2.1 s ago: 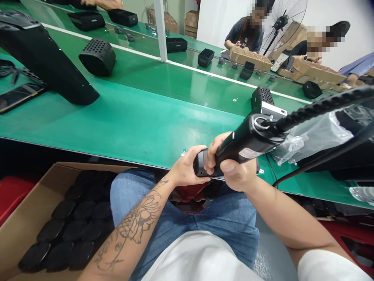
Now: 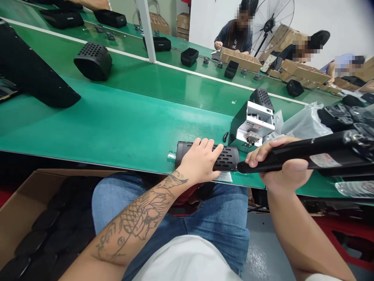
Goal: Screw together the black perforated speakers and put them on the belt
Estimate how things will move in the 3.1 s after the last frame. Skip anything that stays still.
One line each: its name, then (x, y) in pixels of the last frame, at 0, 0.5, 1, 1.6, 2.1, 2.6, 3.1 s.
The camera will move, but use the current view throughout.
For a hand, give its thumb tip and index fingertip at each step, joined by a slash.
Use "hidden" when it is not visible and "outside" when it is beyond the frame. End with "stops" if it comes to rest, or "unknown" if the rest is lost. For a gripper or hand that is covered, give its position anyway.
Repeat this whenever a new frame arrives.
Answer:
black electric screwdriver: (304, 155) (296, 151) (285, 150) (288, 122) (307, 138) (262, 146) (251, 145)
left hand: (220, 171)/(221, 147) (220, 171)/(221, 147) (220, 171)/(221, 146) (222, 172)/(220, 146) (206, 173)/(215, 144) (205, 173)/(212, 146) (205, 172)/(212, 146)
right hand: (298, 164)/(275, 146) (281, 161)/(265, 151) (273, 161)/(259, 151) (294, 109)/(282, 115) (347, 128)/(301, 122) (249, 157)/(234, 140) (231, 160)/(224, 149)

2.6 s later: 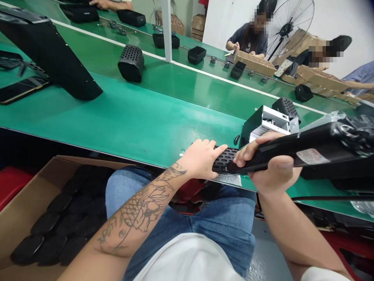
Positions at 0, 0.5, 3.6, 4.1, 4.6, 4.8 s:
black electric screwdriver: (295, 151) (282, 150) (228, 141) (247, 143) (259, 145) (222, 143)
black perforated speaker: (217, 160) (216, 160) hidden (219, 159) (207, 121) (200, 89)
right hand: (282, 161)/(260, 144) (261, 163)/(248, 152) (206, 157)/(204, 156) unknown

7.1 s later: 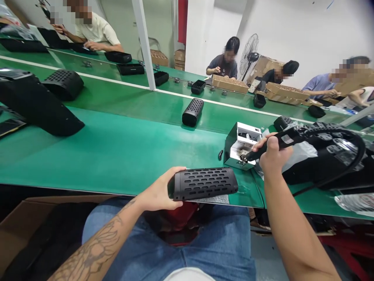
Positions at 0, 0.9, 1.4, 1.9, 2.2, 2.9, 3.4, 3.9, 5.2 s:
black electric screwdriver: (275, 144) (286, 187) (280, 177) (278, 177) (284, 182) (279, 147) (253, 173) (243, 177) (274, 145)
left hand: (178, 201)/(186, 169) (185, 202)/(183, 169) stops
right hand: (270, 137)/(267, 138) (290, 197)/(268, 176) (289, 185)/(262, 172) (271, 188)/(256, 177) (288, 191)/(264, 176) (278, 138)/(272, 139) (255, 177)/(235, 165) (230, 189)/(223, 177) (269, 136)/(266, 141)

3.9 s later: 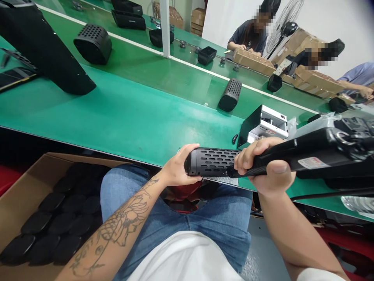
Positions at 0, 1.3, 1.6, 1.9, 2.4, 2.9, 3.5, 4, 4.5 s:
black electric screwdriver: (295, 155) (311, 132) (337, 137) (306, 160) (248, 145) (240, 153) (324, 157) (307, 129) (342, 155)
black perforated speaker: (215, 162) (219, 162) (219, 162) (213, 163) (205, 162) (202, 162) (218, 164) (225, 180) (218, 158)
left hand: (199, 177)/(200, 146) (199, 177)/(199, 145) (199, 177)/(199, 146) (200, 178)/(199, 145) (201, 180)/(200, 146) (201, 180)/(200, 146) (203, 184)/(195, 153) (218, 205)/(235, 206) (227, 178)/(230, 149)
right hand: (276, 165)/(258, 154) (307, 121)/(302, 126) (355, 122)/(340, 125) (290, 177)/(259, 150) (229, 153)/(221, 142) (215, 170)/(212, 156) unknown

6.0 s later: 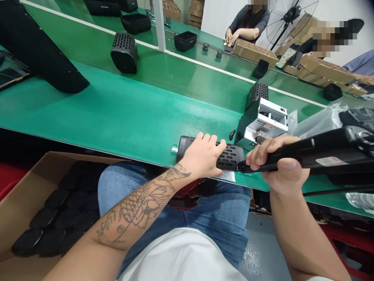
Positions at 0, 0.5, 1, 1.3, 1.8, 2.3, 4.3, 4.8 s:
black electric screwdriver: (310, 152) (324, 120) (335, 141) (321, 156) (290, 147) (281, 147) (227, 133) (224, 135)
black perforated speaker: (211, 153) (213, 155) (219, 158) (216, 158) (212, 158) (212, 158) hidden hidden
left hand: (222, 172)/(223, 143) (227, 171)/(225, 144) (214, 177)/(224, 143) (213, 174)/(221, 144) stops
right hand: (286, 163)/(269, 152) (324, 107)/(311, 114) outside/(345, 123) (307, 167)/(275, 150) (264, 162)/(252, 150) (249, 165)/(242, 151) (201, 143)/(201, 132) (189, 153)/(196, 150)

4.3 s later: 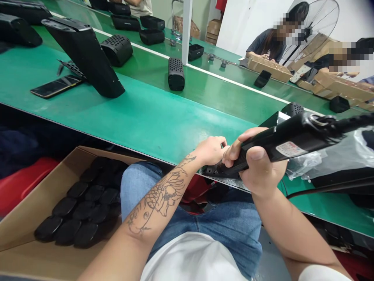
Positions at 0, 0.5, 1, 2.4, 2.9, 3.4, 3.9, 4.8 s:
black electric screwdriver: (275, 143) (267, 144) (293, 153) (229, 144) (231, 145) (289, 136) (347, 140) (344, 144)
black perforated speaker: hidden hidden (223, 170) (237, 80) (237, 89) stops
black perforated speaker: (176, 74) (176, 74) (176, 74) (176, 74) (212, 59) (225, 102) (235, 166) (233, 166)
right hand: (250, 149)/(245, 140) (235, 157)/(234, 155) (266, 169)/(251, 150) (233, 130)/(222, 127) (235, 131)/(226, 127) (281, 135)/(270, 129) (357, 133)/(337, 131) (359, 136)/(337, 133)

